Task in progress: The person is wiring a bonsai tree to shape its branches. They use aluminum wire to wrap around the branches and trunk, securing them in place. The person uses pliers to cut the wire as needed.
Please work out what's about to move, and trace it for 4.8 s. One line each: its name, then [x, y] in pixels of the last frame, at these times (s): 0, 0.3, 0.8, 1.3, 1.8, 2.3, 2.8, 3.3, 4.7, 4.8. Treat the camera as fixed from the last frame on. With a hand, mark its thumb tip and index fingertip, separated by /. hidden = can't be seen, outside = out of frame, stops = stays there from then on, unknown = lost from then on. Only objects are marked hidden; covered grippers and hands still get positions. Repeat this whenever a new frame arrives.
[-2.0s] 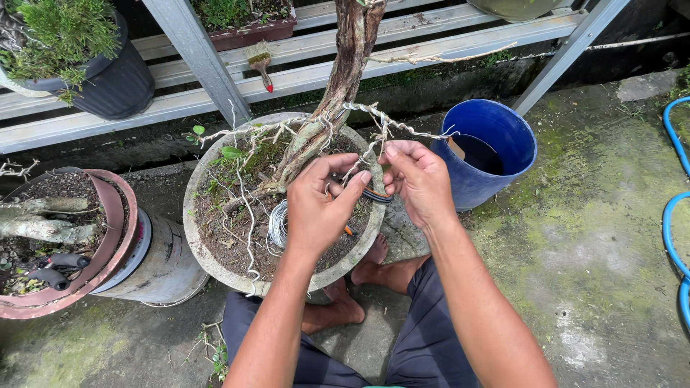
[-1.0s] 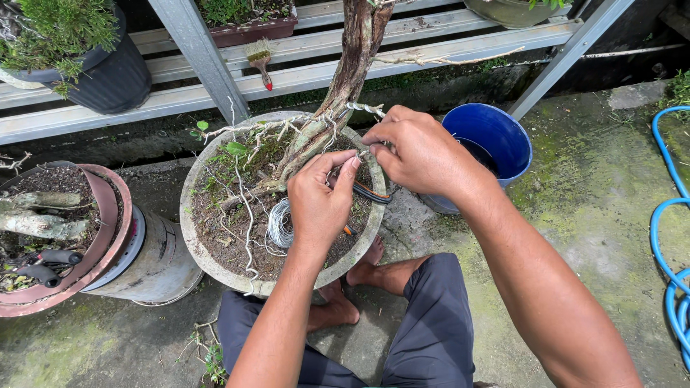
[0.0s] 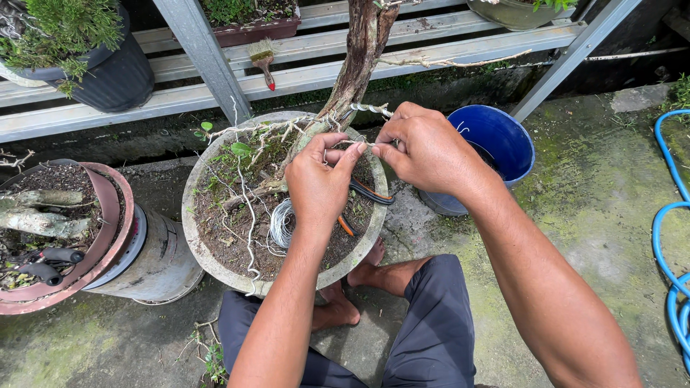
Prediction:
left hand: [360, 145]/[346, 138] [357, 144]/[345, 147] [357, 147]/[348, 156] [363, 154]/[360, 157] [366, 157]/[365, 161] [349, 162]/[359, 156] [366, 162]/[368, 153] [346, 145]/[363, 158] [288, 315]/[323, 327] [290, 328]/[316, 337]
right hand: [380, 148]/[379, 150] [377, 146]/[380, 148] [378, 146]/[379, 142] [380, 150]/[376, 147] [380, 149]/[379, 148] [379, 151]/[373, 146] [379, 152]/[372, 147] [404, 131]/[389, 118] [396, 289]/[396, 274] [374, 255]/[386, 229]

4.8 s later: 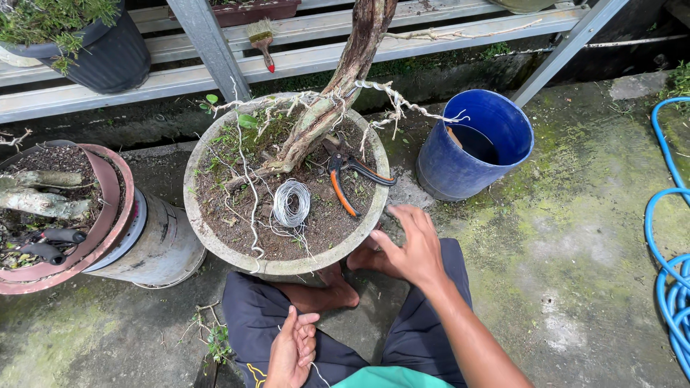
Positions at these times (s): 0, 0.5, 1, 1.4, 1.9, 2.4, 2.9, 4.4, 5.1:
orange and black pruning shears: [343, 166] [348, 165] [494, 202] [479, 156] [475, 152] [483, 129] [463, 182] [448, 179] [445, 216]
short bent wire piece: [317, 371] [284, 356] [292, 184] [373, 82] [380, 79] [361, 59] [327, 200] [348, 167] [370, 163]
left hand: [292, 307]/[317, 315] [263, 292]/[283, 297] [343, 169]/[341, 161] [385, 98]/[371, 89] [383, 91]/[376, 94] [378, 64]/[372, 73] [360, 196]/[358, 192] [369, 149]/[368, 151] [415, 224]/[416, 222]
right hand: [376, 234]/[388, 209] [346, 199]/[363, 162] [474, 244]/[483, 182] [466, 193]/[474, 131] [470, 196]/[467, 133] [477, 181]/[490, 123] [461, 226]/[456, 189] [456, 217]/[447, 203] [447, 253]/[428, 234]

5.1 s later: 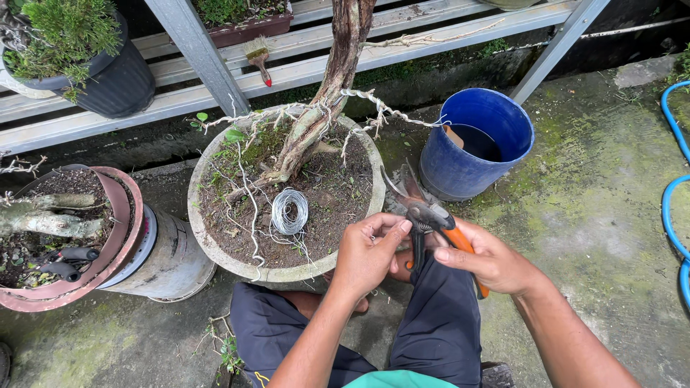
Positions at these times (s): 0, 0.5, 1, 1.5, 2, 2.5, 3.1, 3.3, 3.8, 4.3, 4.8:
orange and black pruning shears: [427, 217] [450, 204] [421, 201] [414, 188] [413, 185] [400, 218] [315, 206] [315, 204] [321, 199] stops
short bent wire piece: [356, 170] [372, 165] [369, 163] [369, 165] [366, 165] [316, 257] [268, 343] [287, 363] [285, 369] stops
left hand: [406, 226]/[408, 225] [373, 145]/[373, 128] [364, 146]/[367, 145] [364, 149]/[366, 150] [362, 149]/[363, 149] [339, 195]/[342, 193] [259, 287]/[260, 285] [265, 299]/[273, 298] [263, 304]/[275, 304] [264, 308]/[275, 307] [268, 307]/[278, 308]
right hand: [440, 253]/[421, 236] [449, 249]/[432, 215] [417, 236]/[416, 201] [420, 216]/[419, 194] [421, 213]/[422, 200] [410, 247]/[403, 207] [319, 228]/[322, 188] [315, 225]/[317, 182] [395, 116]/[371, 129] [380, 89]/[382, 107] [377, 89]/[379, 105]

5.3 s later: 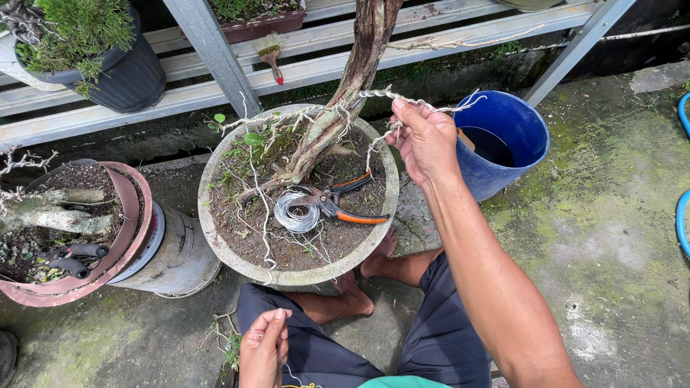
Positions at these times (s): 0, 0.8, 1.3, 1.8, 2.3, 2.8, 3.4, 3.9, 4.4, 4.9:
short bent wire piece: [291, 374] [314, 335] [304, 331] [328, 300] [338, 256] [290, 215] [315, 248] [317, 238] [323, 244] [347, 245]
long bent wire strands: [325, 249] [325, 249] [325, 249] [325, 249] [325, 249] [325, 249] [325, 249] [313, 247] [324, 247] [348, 247]
left hand: [279, 312]/[289, 312] [226, 272]/[264, 271] [217, 288]/[251, 288] [153, 339]/[213, 292] [215, 350]/[238, 342] [237, 288]/[238, 281] [339, 285]/[325, 272] [340, 282]/[339, 276] [340, 282]/[334, 279] [343, 270]/[341, 268]
right hand: [396, 101]/[396, 105] [361, 230]/[352, 222] [338, 340]/[349, 361] [368, 291]/[364, 300] [389, 261]/[383, 260] [322, 211]/[318, 211] [329, 259]/[332, 256] [328, 257]/[333, 261] [340, 261]/[346, 256] [375, 261]/[377, 259]

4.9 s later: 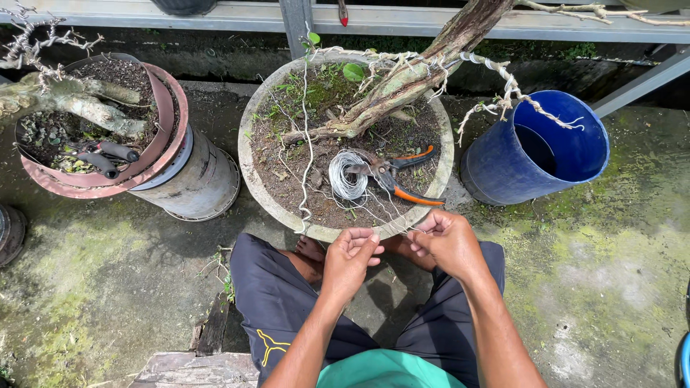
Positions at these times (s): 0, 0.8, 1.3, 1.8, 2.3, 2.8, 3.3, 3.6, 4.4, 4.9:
short bent wire piece: [397, 213] [393, 271] [416, 297] [409, 319] [392, 231] [363, 155] [345, 147] stops
long bent wire strands: [385, 216] [379, 259] [404, 286] [376, 286] [242, 242] [235, 248] [241, 184] [248, 105] [252, 114] [319, 205]
left hand: [378, 237]/[373, 234] [390, 257]/[403, 253] [394, 270]/[403, 267] [364, 271]/[375, 268] [250, 242]/[257, 231] [237, 243]/[246, 235] [240, 175]/[249, 169] [267, 105]/[260, 127] [273, 120]/[272, 123] [346, 206]/[344, 206]
right hand: [411, 236]/[414, 234] [399, 293]/[420, 296] [444, 329]/[465, 328] [443, 345]/[455, 342] [418, 260]/[438, 265] [395, 175]/[391, 165] [399, 183]/[401, 167] [429, 228]/[428, 219] [425, 269]/[422, 261] [355, 256]/[349, 235]

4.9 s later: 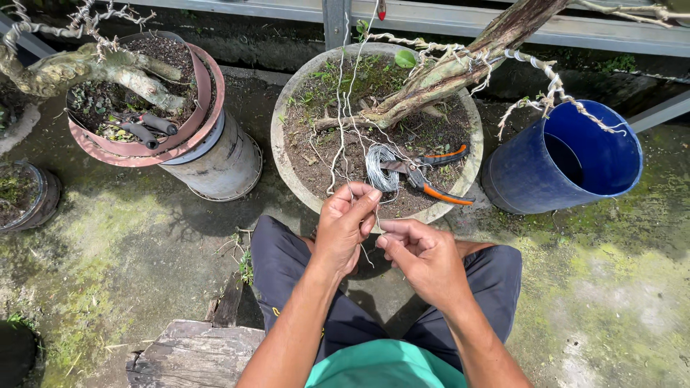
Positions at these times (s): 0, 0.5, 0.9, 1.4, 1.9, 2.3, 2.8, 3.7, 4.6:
long bent wire strands: [353, 190] [336, 178] [327, 187] [325, 184] [327, 230] [345, 205] [332, 211] [313, 236] hidden
left hand: [377, 193]/[375, 193] [335, 185]/[354, 205] [327, 191]/[348, 211] [327, 195]/[349, 218] [282, 164]/[300, 190] [318, 159]/[338, 158] [302, 156]/[318, 160] [261, 168]/[268, 173] [450, 312]/[459, 270]
right hand: [382, 242]/[378, 222] [383, 253]/[378, 253] [372, 260]/[369, 259] [376, 269]/[371, 272] [377, 305]/[370, 309] [394, 303]/[387, 306] [384, 311]/[378, 312] [411, 333]/[407, 275] [525, 259]/[500, 235]

